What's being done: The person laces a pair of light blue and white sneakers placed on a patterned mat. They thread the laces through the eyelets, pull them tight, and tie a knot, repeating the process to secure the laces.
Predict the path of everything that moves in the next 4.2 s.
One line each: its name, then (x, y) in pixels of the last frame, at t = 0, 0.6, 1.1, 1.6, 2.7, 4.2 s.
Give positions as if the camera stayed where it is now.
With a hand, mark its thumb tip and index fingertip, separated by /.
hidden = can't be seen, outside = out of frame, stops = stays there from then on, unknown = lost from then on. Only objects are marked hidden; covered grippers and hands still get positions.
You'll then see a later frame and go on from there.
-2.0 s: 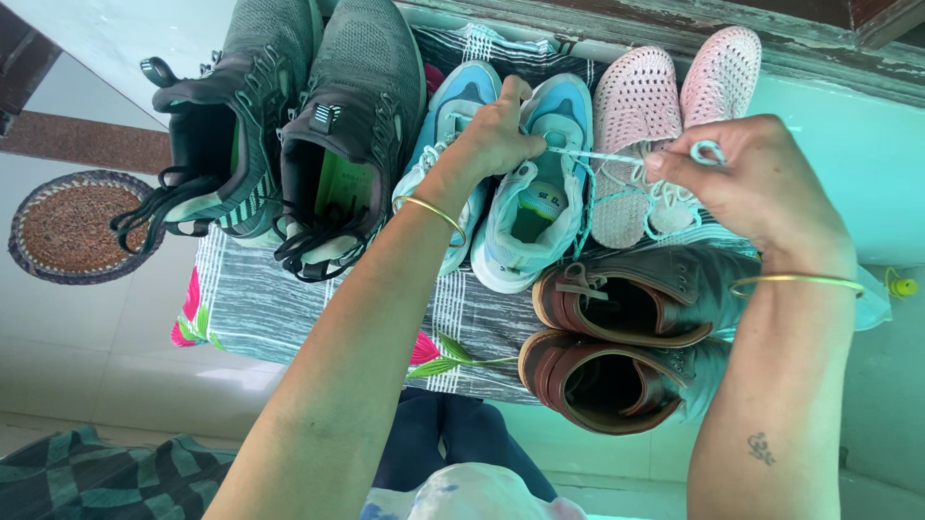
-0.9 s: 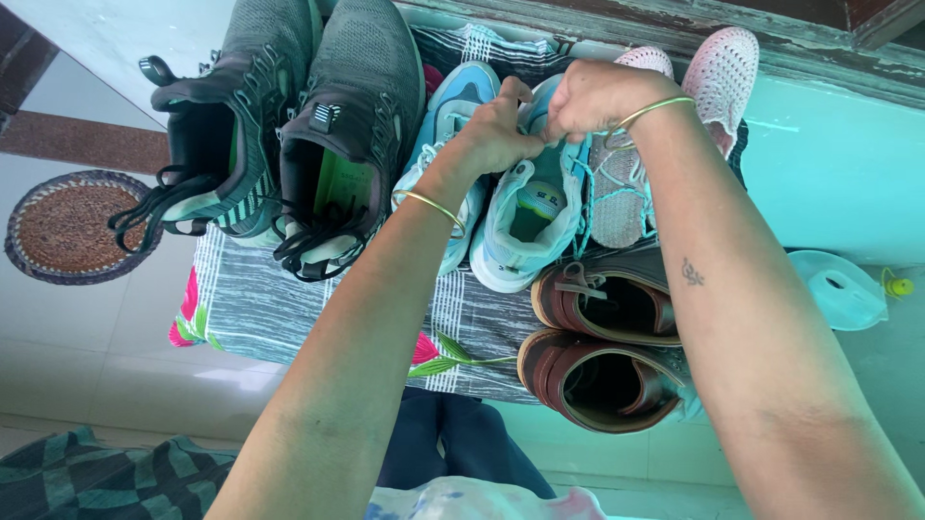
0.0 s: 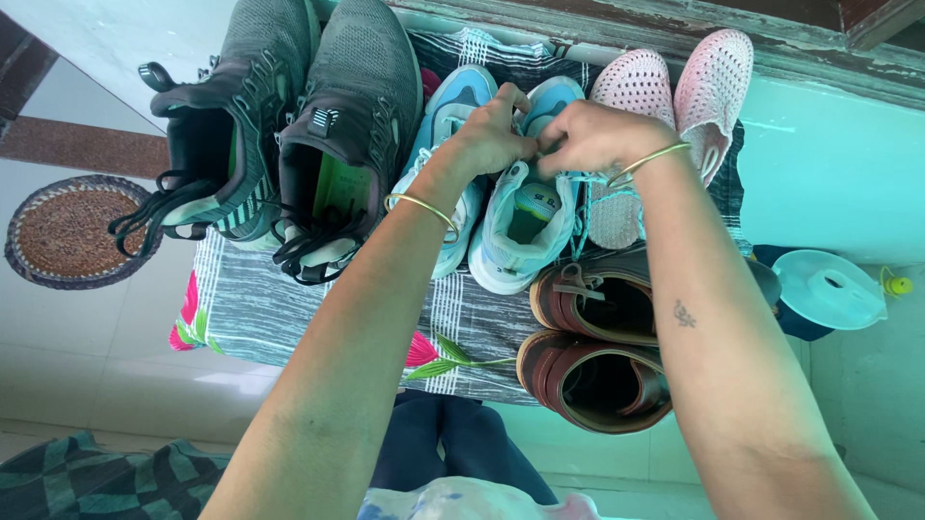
light blue shoelace: (593, 185) (614, 185) (652, 127) (639, 140) (509, 94) (520, 70)
left hand: (535, 157)/(521, 106) (536, 155)/(522, 110) (539, 138)/(540, 76) (574, 72)/(568, 91) outside (507, 35)/(505, 29)
right hand: (542, 175)/(539, 160) (571, 162)/(590, 179) outside/(624, 29) (592, 61)/(590, 78) (508, 115)/(514, 139) (519, 90)/(526, 120)

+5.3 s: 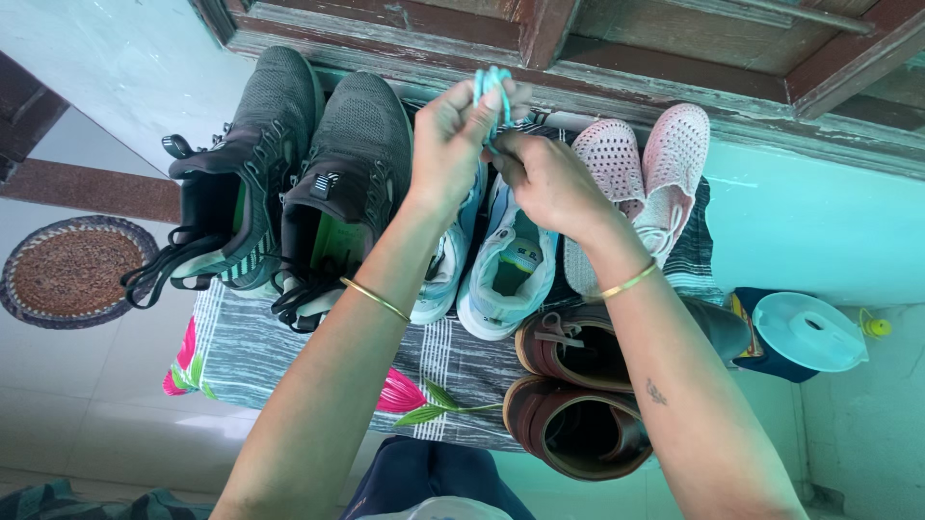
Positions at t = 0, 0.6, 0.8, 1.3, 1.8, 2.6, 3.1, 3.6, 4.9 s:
light blue and white sneaker: (512, 253) (512, 253) (512, 253) (512, 253) (512, 253) (512, 253) (522, 239) (519, 237) (537, 188)
light blue shoelace: (493, 95) (523, 137) (517, 127) (528, 182) (584, 126) (525, 244) (513, 284) (528, 291) (528, 234)
left hand: (497, 87)/(514, 84) (504, 84)/(512, 138) (501, 87)/(518, 132) (517, 183)/(505, 181) (550, 247)/(548, 177) (508, 198)/(510, 188) (503, 275)/(510, 264) (500, 295)/(515, 286) (494, 262)/(535, 237)
right hand: (506, 161)/(495, 155) (532, 124)/(520, 117) (522, 144)/(509, 129) (536, 185)/(529, 171) (578, 133)/(587, 92) (542, 254)/(536, 228) (522, 295)/(519, 273) (542, 282)/(542, 271) (562, 215)/(578, 219)

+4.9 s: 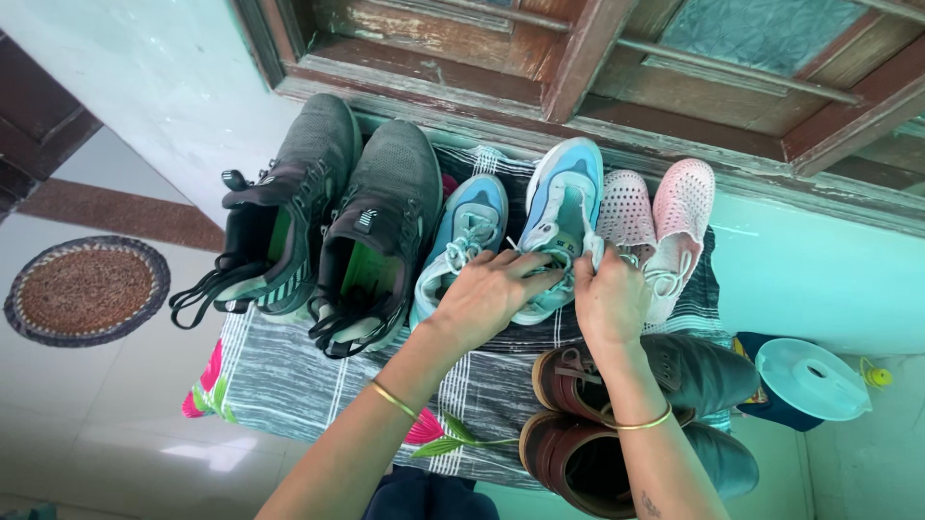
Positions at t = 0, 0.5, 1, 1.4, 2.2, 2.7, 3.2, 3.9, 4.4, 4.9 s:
light blue and white sneaker: (558, 231) (542, 232) (543, 207) stops
light blue and white sneaker: (461, 253) (453, 265) (458, 247) (460, 238) (459, 235) (452, 233) (444, 237) (445, 242) stops
light blue shoelace: (549, 274) (520, 267) stops
light blue shoelace: (467, 248) (467, 248) (467, 248) (467, 238) (467, 234) (468, 235) (469, 243) (468, 240) (477, 212) (484, 185)
left hand: (515, 299)/(556, 277) (439, 291)/(471, 227) (444, 250)/(439, 251) (452, 259)/(446, 243) (447, 254)/(464, 220) (454, 237)/(463, 226) (457, 252)/(465, 230) (460, 253)/(466, 235) (461, 254)/(464, 240) (456, 261)/(458, 248)
right hand: (579, 257)/(594, 262) (539, 258)/(577, 210) (470, 278)/(491, 222) (470, 281)/(489, 227) (487, 253)/(485, 217) (491, 230)/(478, 202) (487, 228)/(475, 221) (482, 233)/(478, 224) (514, 123)/(508, 126) (533, 20)/(528, 28)

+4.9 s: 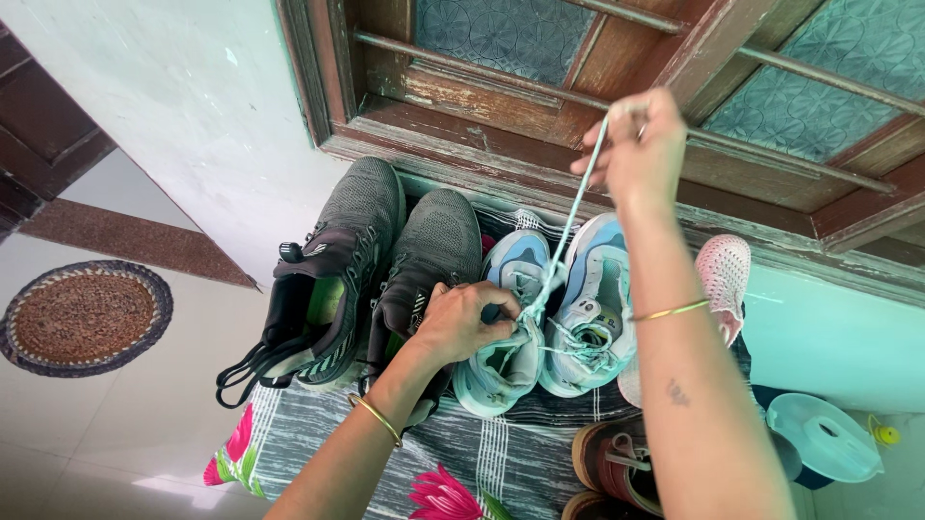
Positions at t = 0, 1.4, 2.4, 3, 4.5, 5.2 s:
light blue shoelace: (555, 267) (517, 305) (508, 304) (512, 302) (438, 286) (448, 298)
left hand: (510, 333)/(512, 319) (510, 317)/(502, 314) (504, 309)/(500, 310) (512, 275)/(516, 279) (345, 179)/(337, 163) (512, 357)/(517, 326)
right hand: (610, 110)/(604, 116) (532, 321)/(538, 314) (534, 333)/(529, 318) (523, 340)/(543, 326) (540, 330)/(547, 312) (540, 335)/(563, 298)

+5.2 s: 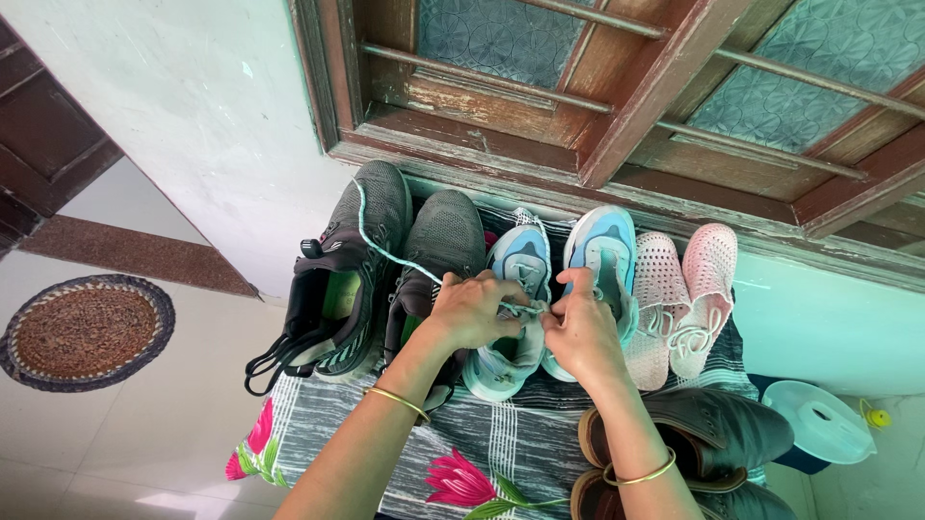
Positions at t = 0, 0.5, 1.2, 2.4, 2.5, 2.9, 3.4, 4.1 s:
light blue shoelace: (455, 286) (505, 304) (510, 302) (516, 297) (520, 297) (518, 293) (512, 294) (501, 297)
left hand: (518, 338)/(521, 310) (519, 338)/(517, 306) (505, 336)/(503, 300) (504, 322)/(491, 282) (504, 319)/(494, 283) (505, 318)/(486, 312) (502, 321)/(489, 316) (496, 317)/(480, 316)
right hand: (543, 316)/(563, 280) (542, 317)/(556, 284) (531, 312)/(529, 301) (537, 335)/(534, 319) (529, 333)/(533, 316) (531, 321)/(527, 311) (521, 318)/(525, 309) (542, 349)/(548, 346)

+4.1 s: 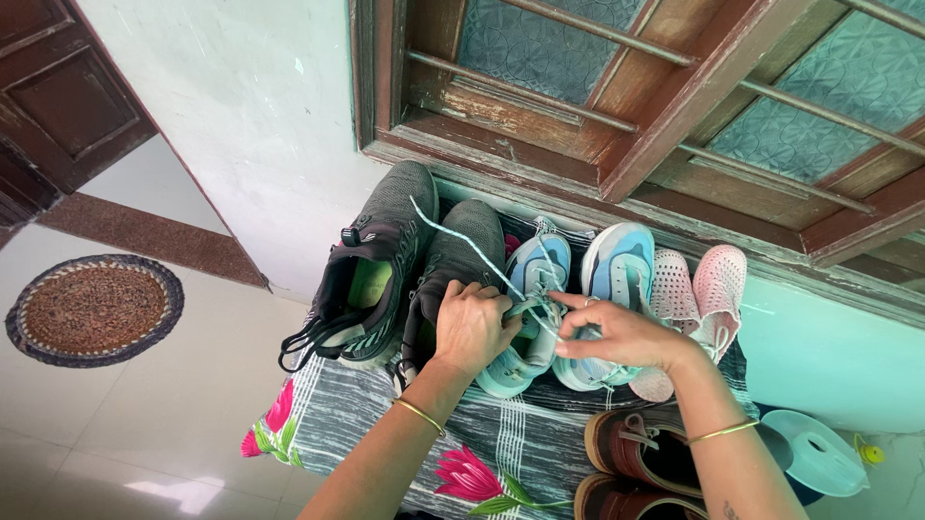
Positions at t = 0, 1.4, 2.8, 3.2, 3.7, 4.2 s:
light blue shoelace: (523, 300) (529, 298) (532, 298) (546, 295) (541, 303) (551, 297)
left hand: (516, 320)/(501, 317) (513, 324)/(506, 300) (522, 315)/(516, 300) stops
right hand: (560, 352)/(565, 350) (535, 330)/(538, 319) (533, 302)/(540, 306) (559, 315)/(563, 307) (551, 348)/(546, 339) (583, 309)/(571, 307)

